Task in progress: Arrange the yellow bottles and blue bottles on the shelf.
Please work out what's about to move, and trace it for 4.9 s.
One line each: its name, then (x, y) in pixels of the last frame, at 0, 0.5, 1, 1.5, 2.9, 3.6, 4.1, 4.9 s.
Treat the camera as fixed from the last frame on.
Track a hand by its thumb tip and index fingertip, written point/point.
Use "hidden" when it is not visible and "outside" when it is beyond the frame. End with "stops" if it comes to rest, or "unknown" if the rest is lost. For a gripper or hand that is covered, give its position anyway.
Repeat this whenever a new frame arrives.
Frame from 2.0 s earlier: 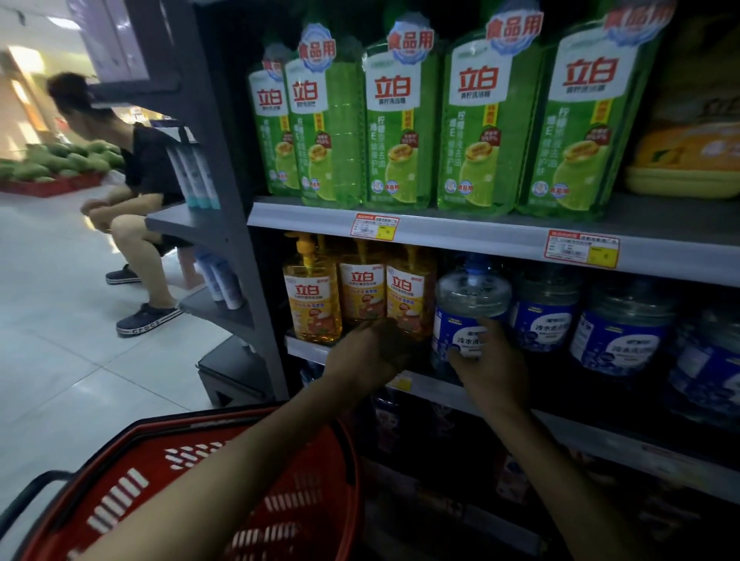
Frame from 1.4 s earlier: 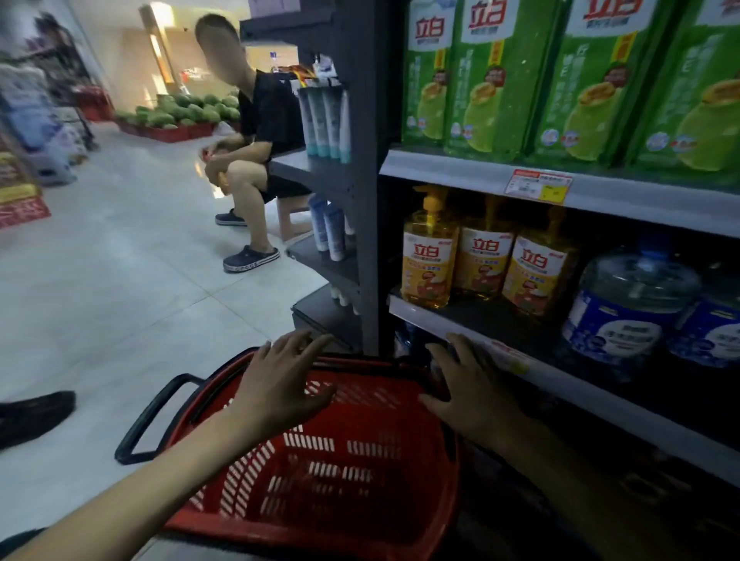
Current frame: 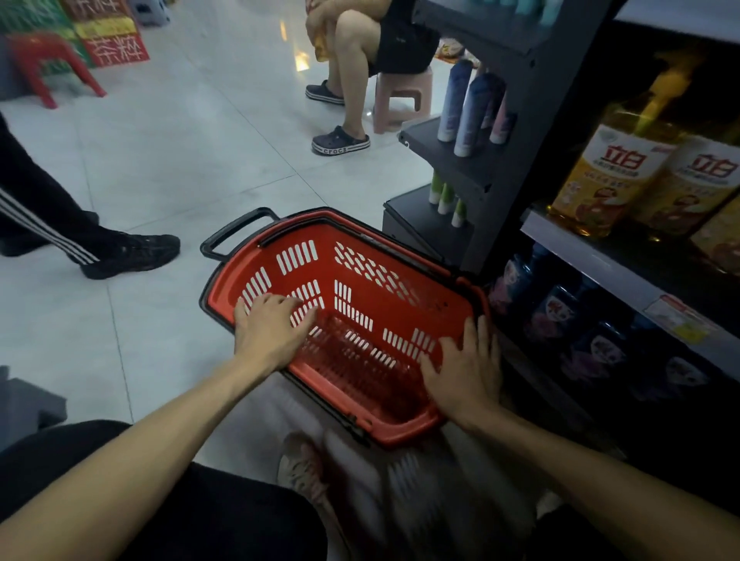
red plastic shopping basket: (347, 324) (310, 292) (299, 277) (305, 286) (376, 263) stops
yellow dish soap pump bottle: (613, 162) (613, 162) (613, 162) (613, 162) (617, 163) (634, 177) (720, 242) outside
left hand: (314, 304)/(297, 304) (315, 319)/(298, 315) (317, 298)/(295, 281) (443, 298)/(422, 252) (609, 177)/(617, 146) (604, 195)/(609, 174) (644, 219)/(672, 212) (707, 214)/(683, 188)
right hand: (422, 354)/(439, 343) (386, 332)/(397, 313) (378, 339)/(382, 300) (486, 299)/(502, 248) (595, 197)/(648, 163) (608, 200)/(671, 166) (696, 269)/outside outside

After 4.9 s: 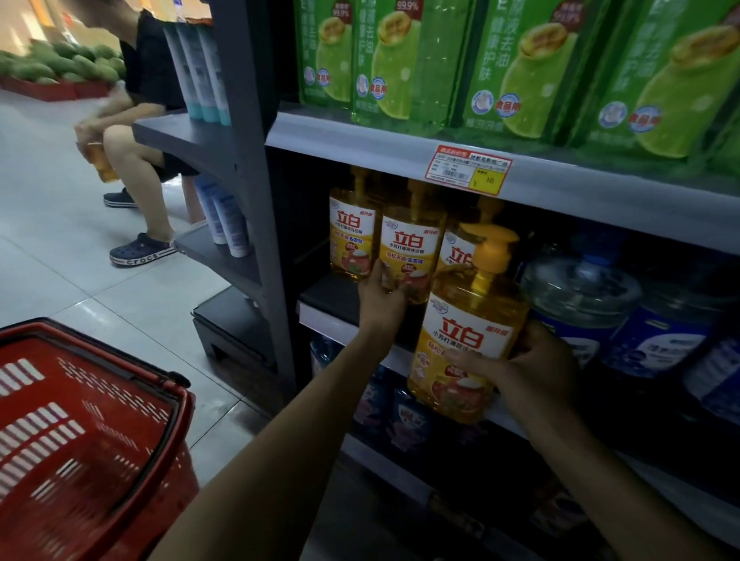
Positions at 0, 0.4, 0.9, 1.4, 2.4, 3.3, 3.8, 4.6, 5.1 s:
yellow dish soap pump bottle: (465, 338) (477, 349) (486, 352) (485, 360) (536, 389) (534, 393) (446, 356) (332, 296) (332, 250)
yellow dish soap pump bottle: (465, 249) (465, 249) (465, 249) (465, 249) (468, 266) (465, 264) (471, 268) stops
left hand: (419, 280)/(403, 260) (428, 286)/(383, 256) (433, 281)/(377, 255) (433, 279)/(380, 259) (484, 307)/(440, 271) (477, 314)/(435, 280) (392, 322)/(403, 324) (339, 299)/(336, 287) (332, 265)/(326, 245)
right hand: (448, 362)/(475, 332) (460, 373)/(487, 341) (469, 376)/(497, 344) (471, 386)/(497, 349) (520, 411)/(550, 369) (517, 415)/(548, 373) (436, 373)/(467, 337) (326, 316)/(357, 269) (327, 272)/(363, 228)

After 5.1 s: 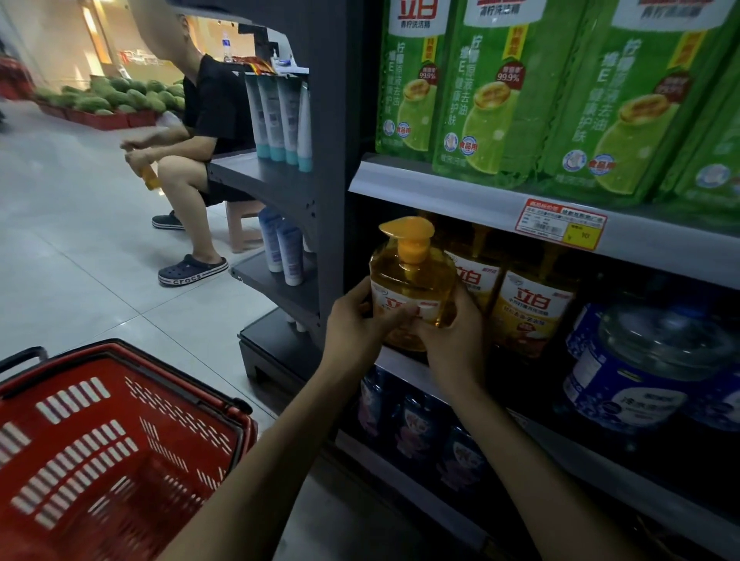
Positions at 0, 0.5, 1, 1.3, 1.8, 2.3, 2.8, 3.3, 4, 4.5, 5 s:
yellow dish soap pump bottle: (410, 291) (416, 296) (416, 293) (416, 289) (396, 283) stops
left hand: (411, 306)/(402, 285) (423, 307)/(411, 290) (424, 311)/(407, 286) (425, 314)/(404, 288) (399, 306)/(380, 297) (400, 308)/(393, 290) (406, 310)/(396, 292) (455, 322)/(453, 306) (473, 312)/(475, 301) (504, 344)/(501, 316) (505, 339)/(507, 319)
right hand: (402, 311)/(436, 268) (407, 314)/(436, 283) (414, 328)/(431, 301) (420, 340)/(431, 304) (403, 337)/(408, 307) (398, 327)/(411, 299) (403, 331)/(416, 301) (451, 344)/(461, 314) (461, 352)/(477, 312) (513, 375)/(545, 324) (518, 323)/(553, 317)

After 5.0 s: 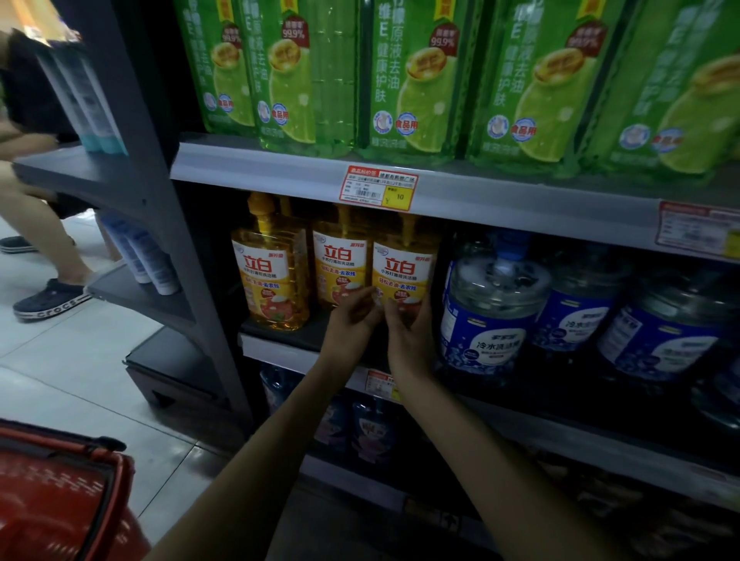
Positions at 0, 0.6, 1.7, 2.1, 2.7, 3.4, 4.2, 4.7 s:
clear pump bottle with blue label: (490, 318) (492, 309) (523, 322) (576, 339) (542, 336) (491, 310) (482, 309) (484, 316)
left hand: (380, 310)/(380, 290) (418, 335)/(422, 315) (511, 356)/(491, 296) (553, 375)/(516, 317) (483, 326)/(494, 321) (487, 340)/(455, 315) (473, 339)/(445, 310) (514, 385)/(485, 341)
right hand: (384, 293)/(420, 280) (463, 332)/(469, 315) (501, 377)/(527, 309) (551, 392)/(561, 339) (532, 371)/(565, 321) (480, 370)/(513, 331) (466, 371)/(501, 336) (529, 385)/(549, 354)

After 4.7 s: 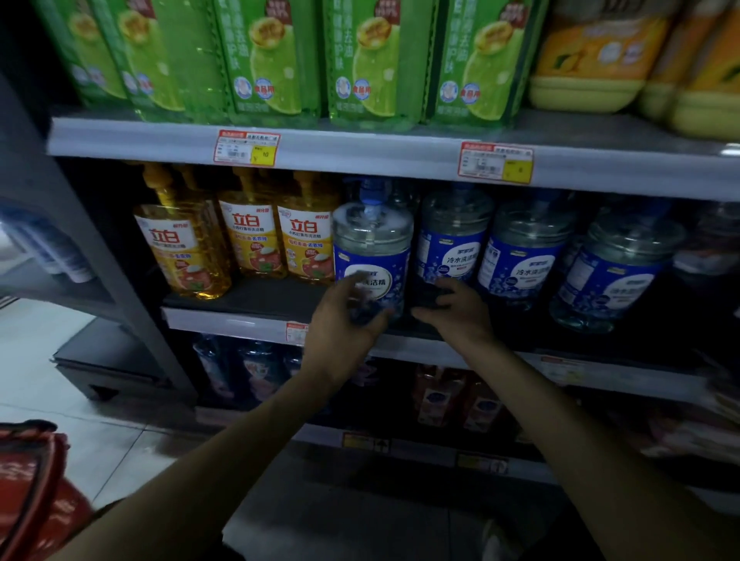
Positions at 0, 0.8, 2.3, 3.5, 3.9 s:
clear pump bottle with blue label: (452, 243) (452, 243) (463, 250) (495, 275) (530, 274)
left hand: (392, 308)/(370, 277) (510, 261)/(498, 259) (454, 251)/(434, 239) (473, 285)/(458, 255) (487, 273)/(476, 241)
right hand: (415, 312)/(434, 286) (488, 277)/(484, 274) (484, 238)/(477, 233) (465, 309)/(502, 254) (486, 292)/(538, 249)

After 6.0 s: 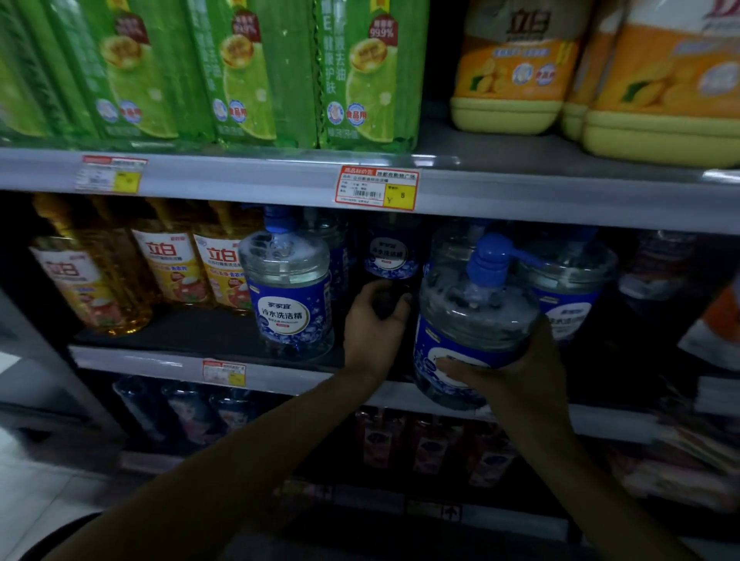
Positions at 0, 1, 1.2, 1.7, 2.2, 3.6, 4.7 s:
clear pump bottle with blue label: (472, 333) (386, 295) (386, 294) (387, 295) (382, 275) (385, 266) (385, 266)
left hand: (405, 296)/(391, 282) (374, 305)/(360, 269) (376, 302)/(361, 268) (368, 329)/(352, 309) (374, 302)/(362, 288) (413, 344)/(399, 302) (531, 326)/(516, 303)
right hand: (435, 366)/(494, 301) (370, 332)/(408, 276) (371, 322)/(407, 278) (395, 349)/(416, 318) (389, 342)/(398, 296) (415, 348)/(448, 301) (519, 372)/(522, 325)

